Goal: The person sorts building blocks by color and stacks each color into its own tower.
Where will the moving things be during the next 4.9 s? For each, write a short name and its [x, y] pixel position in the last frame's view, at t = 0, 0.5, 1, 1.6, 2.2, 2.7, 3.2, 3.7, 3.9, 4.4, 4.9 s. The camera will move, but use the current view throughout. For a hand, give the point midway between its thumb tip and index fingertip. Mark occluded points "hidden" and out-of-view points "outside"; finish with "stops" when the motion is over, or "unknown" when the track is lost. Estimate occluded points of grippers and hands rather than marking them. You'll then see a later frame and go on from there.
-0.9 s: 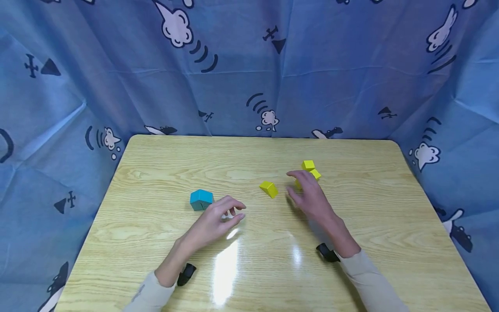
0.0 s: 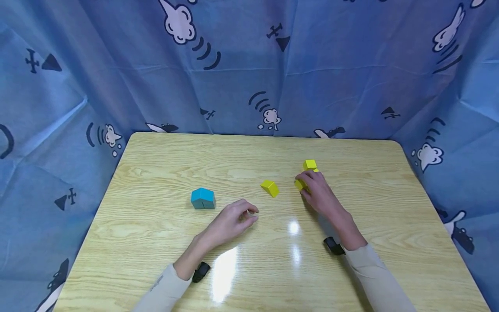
yellow cube: [300, 185] [295, 189] [287, 199] [284, 205] stops
yellow cube: [315, 190] [315, 190] [315, 190] [315, 190] [315, 190] [315, 190] [315, 190] [314, 192] [311, 194] [303, 200] [298, 206]
left hand: [265, 216] [271, 212] [279, 207] [287, 206] [292, 208] stops
right hand: [307, 185] [302, 190] [296, 200] [293, 207] [293, 208] [306, 196] [320, 187] [320, 190] [319, 193] [312, 200] [305, 207]

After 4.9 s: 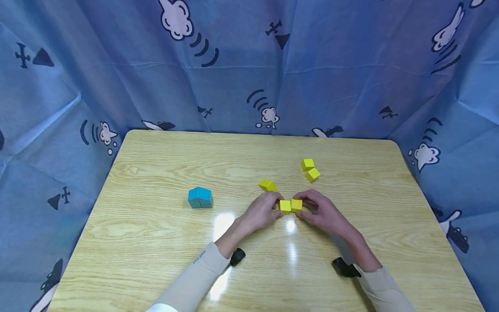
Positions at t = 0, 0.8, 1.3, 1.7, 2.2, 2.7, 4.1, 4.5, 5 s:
yellow cube: [313, 174] [313, 174] [313, 174] [313, 174] [312, 175] [313, 175] [303, 189] [298, 195] [289, 203]
right hand: [303, 206] [302, 208] [304, 201] [314, 186] [324, 174] [323, 172] [310, 188] [304, 195] [295, 204]

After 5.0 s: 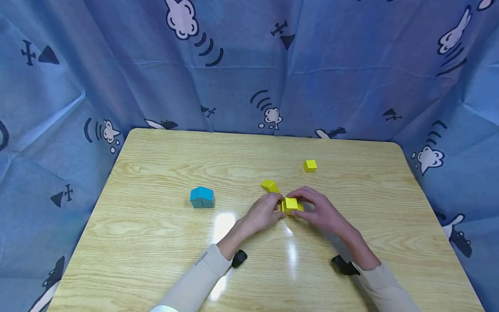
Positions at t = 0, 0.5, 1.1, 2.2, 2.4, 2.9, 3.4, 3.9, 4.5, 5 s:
yellow cube: [310, 166] [310, 166] [310, 166] [310, 166] [310, 166] [309, 165] [309, 168] [310, 174] [309, 183] [305, 192]
right hand: [297, 206] [296, 206] [295, 206] [315, 176] [318, 170] [317, 165] [315, 167] [317, 172] [317, 183] [315, 192]

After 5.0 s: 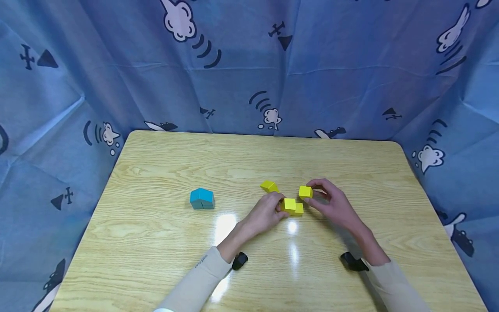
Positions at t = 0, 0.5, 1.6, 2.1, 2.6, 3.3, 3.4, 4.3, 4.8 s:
yellow cube: [305, 192] [302, 202] [301, 205] stops
right hand: [315, 192] [311, 202] [308, 208] [307, 208] [306, 208] [304, 186] [302, 184] [281, 183] [276, 187]

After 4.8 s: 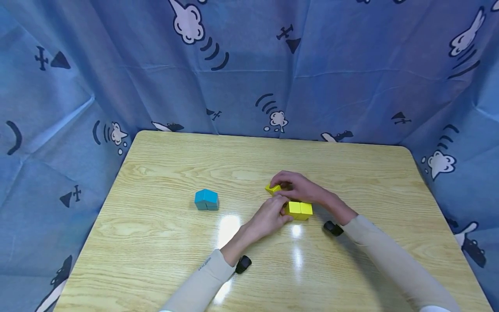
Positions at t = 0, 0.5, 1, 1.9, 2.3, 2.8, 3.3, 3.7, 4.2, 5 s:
yellow triangular block: [274, 189] [280, 186] [285, 187] [297, 185] [302, 187] [303, 199] [301, 205] stops
left hand: [299, 214] [299, 214] [299, 214] [300, 213] [300, 213] [300, 211] [300, 213] [300, 213] [300, 213] [292, 206]
right hand: [281, 190] [287, 188] [292, 189] [305, 186] [312, 188] [314, 198] [311, 205] [310, 206] [310, 206] [315, 198]

